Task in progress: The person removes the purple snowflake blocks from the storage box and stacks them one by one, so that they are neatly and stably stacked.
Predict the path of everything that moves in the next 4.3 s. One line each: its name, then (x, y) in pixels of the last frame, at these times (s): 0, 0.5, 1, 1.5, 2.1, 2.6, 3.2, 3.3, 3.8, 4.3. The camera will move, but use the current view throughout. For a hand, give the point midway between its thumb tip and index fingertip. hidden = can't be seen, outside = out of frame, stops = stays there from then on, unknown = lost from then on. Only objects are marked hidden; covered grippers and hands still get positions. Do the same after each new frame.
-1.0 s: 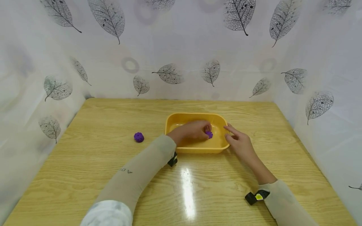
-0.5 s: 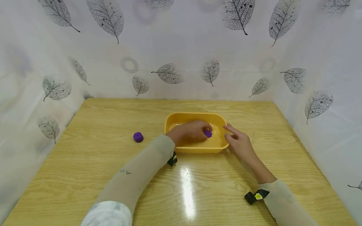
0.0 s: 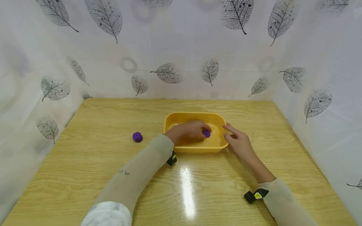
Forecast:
purple snowflake block: (207, 134) (209, 131) (211, 125) (202, 122) (179, 123) (154, 123) (135, 130) (134, 132) (136, 133) (136, 135)
left hand: (208, 136) (211, 134) (212, 127) (204, 123) (180, 124) (157, 125) (136, 131) (135, 132) (137, 134) (137, 135)

